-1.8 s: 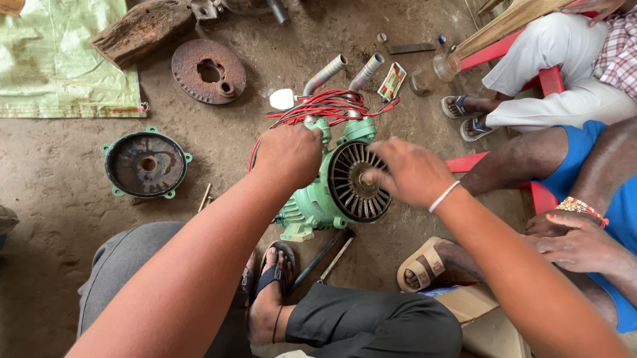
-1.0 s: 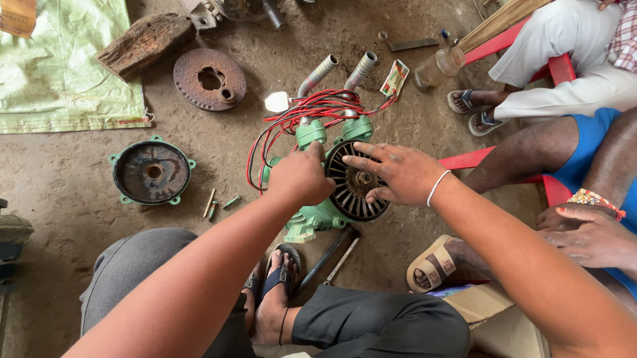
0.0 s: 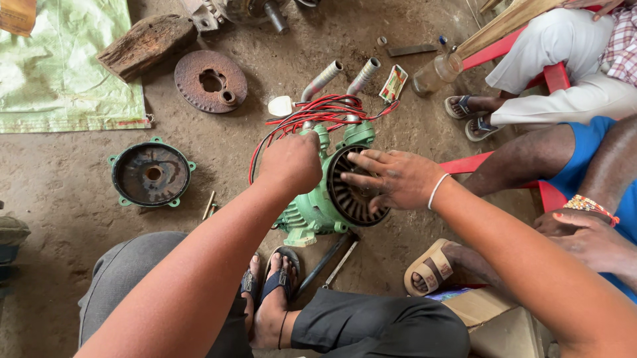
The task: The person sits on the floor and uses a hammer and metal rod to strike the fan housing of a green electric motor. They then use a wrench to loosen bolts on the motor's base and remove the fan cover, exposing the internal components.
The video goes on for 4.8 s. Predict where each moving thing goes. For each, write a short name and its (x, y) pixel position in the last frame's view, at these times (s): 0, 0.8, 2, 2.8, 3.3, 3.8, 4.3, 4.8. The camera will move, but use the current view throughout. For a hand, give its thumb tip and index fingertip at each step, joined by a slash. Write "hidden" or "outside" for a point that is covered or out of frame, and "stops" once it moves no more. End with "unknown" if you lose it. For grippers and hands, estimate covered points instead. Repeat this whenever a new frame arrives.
left hand: (306, 161)/(307, 151) (322, 183)/(324, 161) (307, 163)/(311, 151) (308, 160)/(310, 153) (307, 158)/(308, 151) (308, 151)/(304, 153) (312, 156)/(308, 144) (325, 129)/(292, 112)
right hand: (372, 213)/(343, 179) (377, 199)/(363, 161) (383, 207)/(347, 177) (378, 209)/(342, 178) (379, 149)/(387, 143) (360, 208)/(344, 169) (392, 134)/(392, 126) (379, 150)/(355, 149)

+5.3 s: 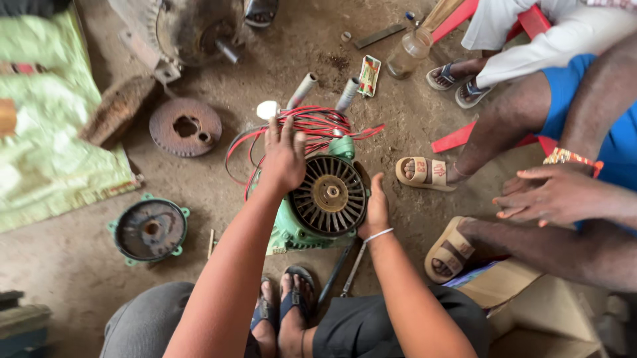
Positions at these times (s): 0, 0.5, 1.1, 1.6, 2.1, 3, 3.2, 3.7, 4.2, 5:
hammer with dark handle: (337, 266) (334, 269) (370, 244) (432, 201) (391, 230) (396, 217) (395, 211) (399, 229) (394, 230) (354, 244)
left hand: (304, 134)/(288, 113) (369, 248)/(383, 232) (358, 218)/(370, 190) (327, 176)/(307, 145) (319, 170)/(312, 144) (317, 171)/(319, 146) (318, 172)/(323, 147) (319, 172)/(326, 147) (319, 203)/(332, 174) (318, 210)/(326, 180)
right hand: (379, 175)/(349, 171) (349, 253)/(350, 256) (338, 249)/(346, 256) (447, 181)/(428, 189) (375, 241)/(385, 218) (379, 225)/(391, 206) (385, 219)/(394, 207) (380, 234)/(390, 211) (390, 202)/(393, 203) (348, 244)/(359, 227)

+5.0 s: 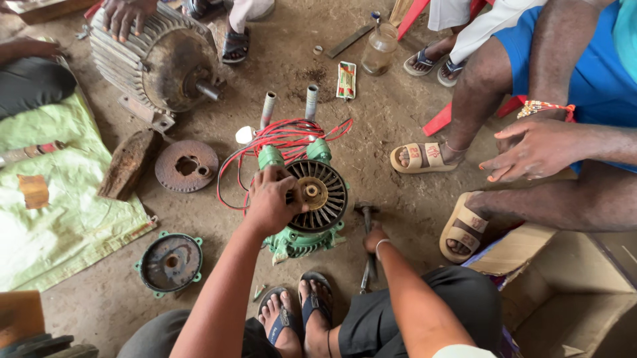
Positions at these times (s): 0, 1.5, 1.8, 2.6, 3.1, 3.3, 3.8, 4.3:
hammer with dark handle: (370, 239) (323, 248) stops
small brass nut: (311, 190) hidden (147, 286) (178, 246) stops
bunch of green bolts: (227, 268) (227, 268) (227, 268) (227, 268) (227, 268) (227, 268) (240, 233) (212, 257)
left hand: (305, 211)/(304, 182) (163, 196)/(165, 176) (154, 285)/(152, 276) (234, 321)/(223, 309) (242, 290)/(237, 287) (236, 285)/(234, 279) (251, 273)/(253, 258) (256, 274)/(257, 262)
right hand: (366, 240)/(374, 221) (387, 205)/(389, 195) (430, 224)/(429, 217) (413, 236)/(414, 226) (414, 243)/(416, 233) (411, 243)/(414, 234) (406, 240)/(410, 231) (428, 239)/(432, 234)

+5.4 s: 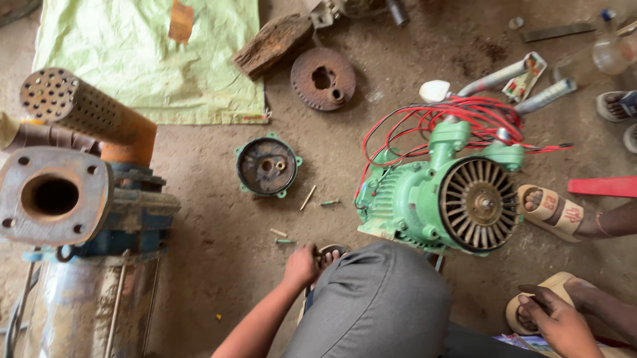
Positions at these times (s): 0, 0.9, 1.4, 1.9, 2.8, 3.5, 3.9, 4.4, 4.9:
bunch of green bolts: (311, 257) (340, 209) (343, 203) (273, 159) (263, 161) hidden hidden hidden hidden
left hand: (319, 259)/(315, 251) (331, 218)/(334, 208) (343, 210)/(344, 204) (276, 166)/(276, 154) (277, 169)/(268, 155) (306, 120)/(294, 103) (603, 147)/(593, 127) (627, 186)/(628, 175) (410, 163)/(408, 155)
right hand: (523, 298)/(520, 290) (531, 322)/(534, 313) (535, 317)/(537, 312) (521, 288)/(525, 278) (525, 283)/(525, 270) outside (586, 267)/(575, 259) (623, 290)/(602, 288) (485, 190)/(477, 188)

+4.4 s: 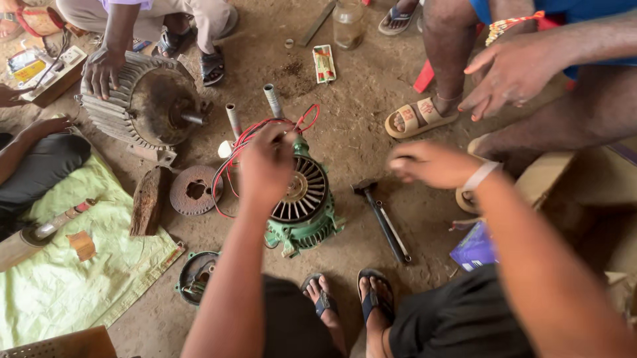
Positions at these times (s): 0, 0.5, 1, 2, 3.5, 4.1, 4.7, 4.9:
green electric pump motor with finned impeller: (301, 204) (301, 204) (301, 204) (280, 204) (289, 198) stops
long metal rod with blue end: hidden hidden hidden hidden (203, 176) (203, 176) (203, 176) (99, 229)
left hand: (289, 140)/(286, 132) (232, 219)/(231, 213) (241, 228)/(246, 222) (243, 200)/(239, 193) (298, 170)/(268, 130) (188, 163)/(163, 140) (4, 255)/(21, 252) (64, 228)/(52, 251)
right hand: (392, 168)/(395, 173) (324, 167)/(326, 168) (361, 181)/(367, 185) (274, 148)/(275, 158) (348, 104)/(343, 112) (369, 118)/(367, 120) (372, 131)/(370, 130) (385, 129)/(380, 122)

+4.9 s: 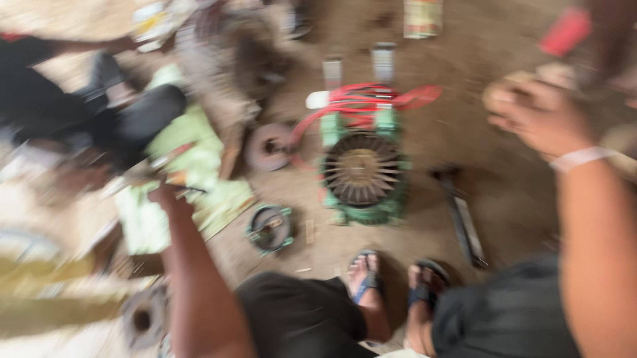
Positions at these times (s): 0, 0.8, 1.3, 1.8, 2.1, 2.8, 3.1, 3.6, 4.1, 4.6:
hammer with dark handle: (457, 214) (457, 214) (457, 214) (457, 214) (457, 214) (457, 214) (457, 214) (436, 187) (437, 213) (427, 224)
long metal rod with blue end: (169, 187) (167, 115) (360, 68) (256, 123) (168, 224) (219, 236) stops
left hand: (163, 170)/(156, 187) (227, 93)/(229, 92) (370, 69)/(374, 58) (253, 80)/(275, 86) (199, 204)/(201, 211) (175, 195)/(185, 197) (192, 100)/(211, 88) (203, 128)/(219, 124) (277, 125)/(281, 132) (299, 121)/(299, 141)
right hand: (504, 98)/(498, 87) (466, 94)/(460, 87) (459, 87)/(426, 95) (444, 170)/(425, 169) (490, 130)/(483, 124) (519, 128)/(498, 131) (480, 107)/(441, 132) (428, 194)/(448, 187) (425, 185)/(427, 192) (424, 181)/(423, 190)

